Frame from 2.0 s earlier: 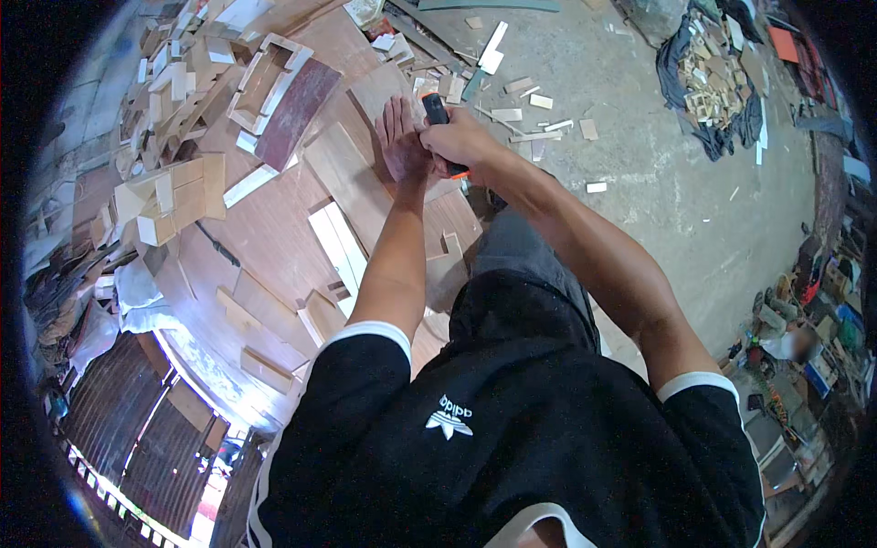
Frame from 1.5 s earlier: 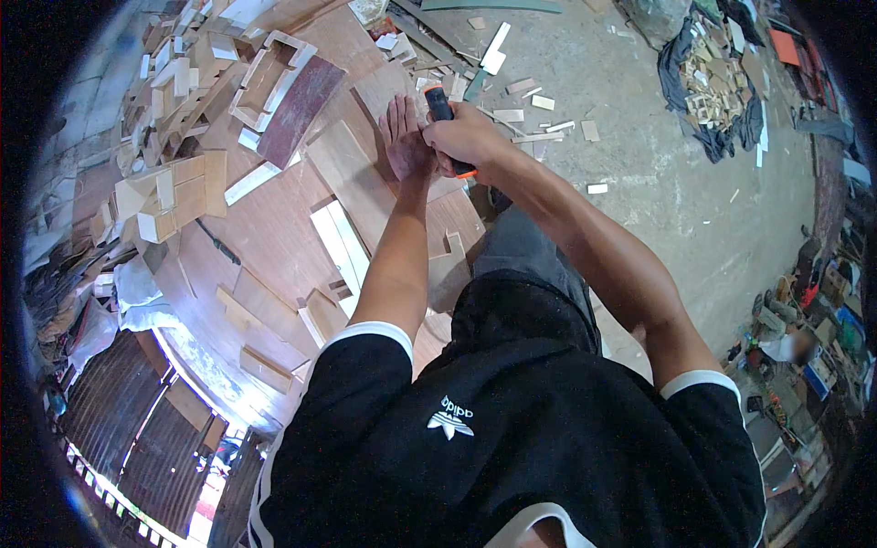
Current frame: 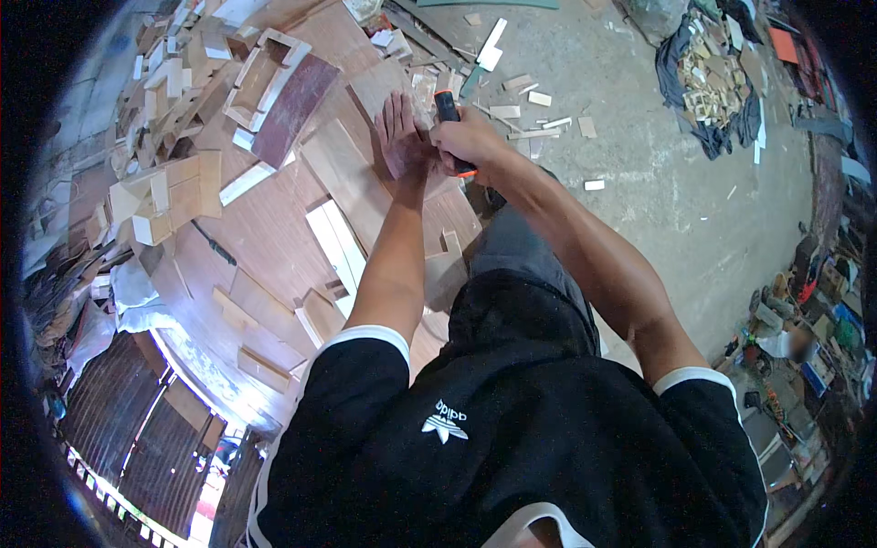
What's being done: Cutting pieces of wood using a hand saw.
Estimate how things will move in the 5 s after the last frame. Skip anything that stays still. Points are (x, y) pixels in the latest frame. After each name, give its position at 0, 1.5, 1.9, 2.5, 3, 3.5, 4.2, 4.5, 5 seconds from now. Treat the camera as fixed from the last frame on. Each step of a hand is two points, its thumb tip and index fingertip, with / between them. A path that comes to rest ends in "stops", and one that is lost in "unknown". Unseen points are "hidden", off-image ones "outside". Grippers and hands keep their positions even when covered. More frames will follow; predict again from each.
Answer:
hand saw with orange and black handle: (448, 121) (440, 121) (486, 138) (549, 140) (522, 98) (549, 99) (583, 143) (596, 139) (606, 143)
rectangular plywood board: (404, 125) (406, 128) (406, 129) (405, 127) (398, 103) (370, 100) (376, 144) (395, 190) (436, 222)
left hand: (420, 126)/(405, 99) (422, 130)/(408, 102) (417, 126)/(404, 99) (429, 121)/(361, 120) (411, 87)/(370, 77) (332, 76)/(308, 72) (356, 123)/(316, 118) (313, 161)/(367, 142) (359, 131)/(400, 153)
right hand: (430, 140)/(436, 137) (428, 140)/(429, 139) (495, 151)/(499, 143) (559, 177)/(560, 165) (535, 138)/(533, 123) (561, 146)/(567, 134) (595, 194)/(598, 176) (603, 194)/(607, 177) (609, 192)/(613, 175)

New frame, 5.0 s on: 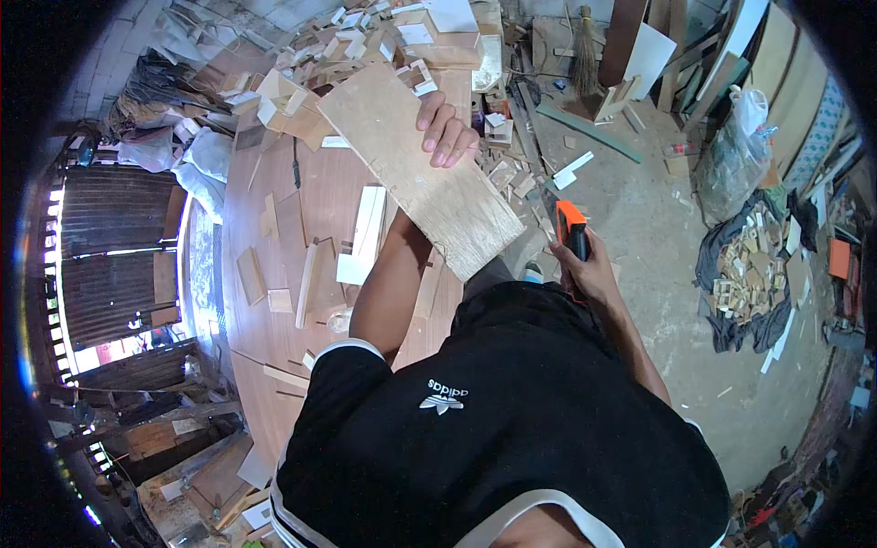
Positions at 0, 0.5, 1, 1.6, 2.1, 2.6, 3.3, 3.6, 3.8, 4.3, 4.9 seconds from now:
hand saw with orange and black handle: (563, 212) (549, 199) (526, 201) (528, 198) (529, 192) (547, 245) (522, 241) (520, 215) (496, 183) (481, 158) (479, 167)
rectangular plywood board: (418, 167) (418, 165) (430, 163) (439, 159) (438, 148) (449, 177) (453, 177) (456, 175) (455, 175) (461, 170) (459, 169)
left hand: (411, 110)/(420, 127) (400, 125)/(425, 140) (400, 138)/(437, 149) (393, 137)/(438, 146) (398, 119)/(427, 144) (436, 142)/(436, 159) (457, 180)/(450, 159) (468, 182)/(463, 158) (468, 182)/(463, 157) (479, 186)/(469, 154) (477, 184)/(469, 154)
right hand: (551, 247)/(563, 241) (532, 246)/(537, 234) (513, 244)/(514, 238) (513, 236)/(518, 234) (526, 220)/(526, 218) (532, 267)/(534, 260) (509, 264)/(514, 256) (504, 229)/(515, 222) (480, 193)/(491, 194) (466, 159)/(469, 158) (467, 171)/(468, 172)

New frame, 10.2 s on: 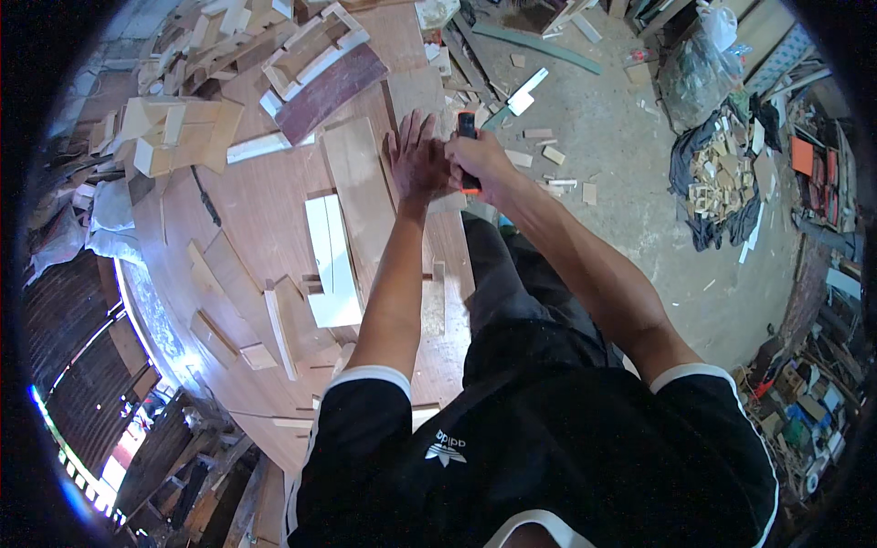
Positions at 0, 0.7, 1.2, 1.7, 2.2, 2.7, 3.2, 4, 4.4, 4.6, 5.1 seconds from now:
hand saw with orange and black handle: (466, 137) (464, 144) (465, 137) (470, 141) (463, 136) (479, 165) (536, 198) (483, 207) (491, 213) (489, 217) (489, 202)
right hand: (442, 145)/(450, 142) (444, 149)/(451, 145) (444, 146)/(450, 143) (446, 158)/(453, 153) (443, 148)/(452, 142) (479, 167)/(485, 162) (529, 229)/(540, 218) (477, 270)/(483, 259) (476, 280)/(483, 266) (473, 278)/(480, 266) (473, 263)/(482, 255)

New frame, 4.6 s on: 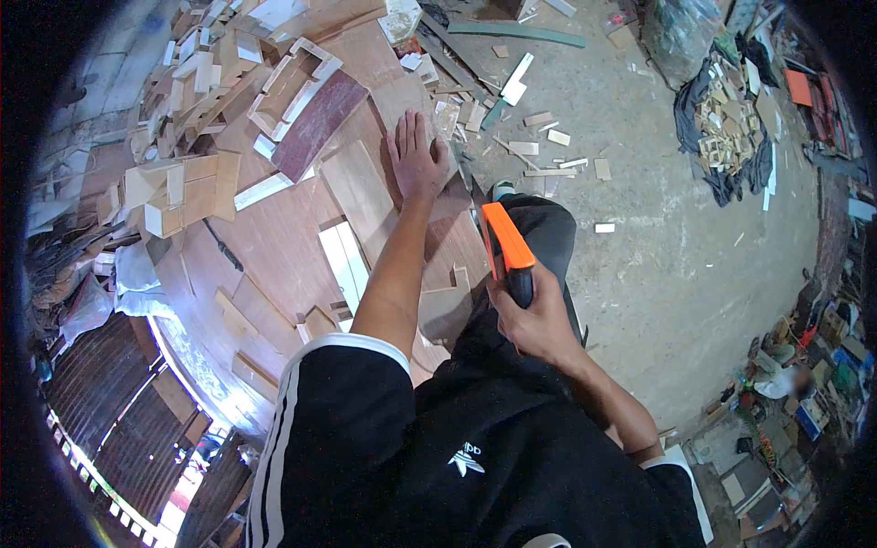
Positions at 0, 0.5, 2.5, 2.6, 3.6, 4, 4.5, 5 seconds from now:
hand saw with orange and black handle: (495, 219) (491, 204) (493, 231) (502, 250) (484, 221) (490, 220) (471, 154) (455, 134)
right hand: (491, 284)/(496, 270) (487, 269)/(495, 259) (486, 305)/(485, 280) (495, 324)/(497, 306) (478, 288)/(487, 285) (486, 291)/(489, 273) (456, 171)/(467, 163) (434, 154)/(441, 149)

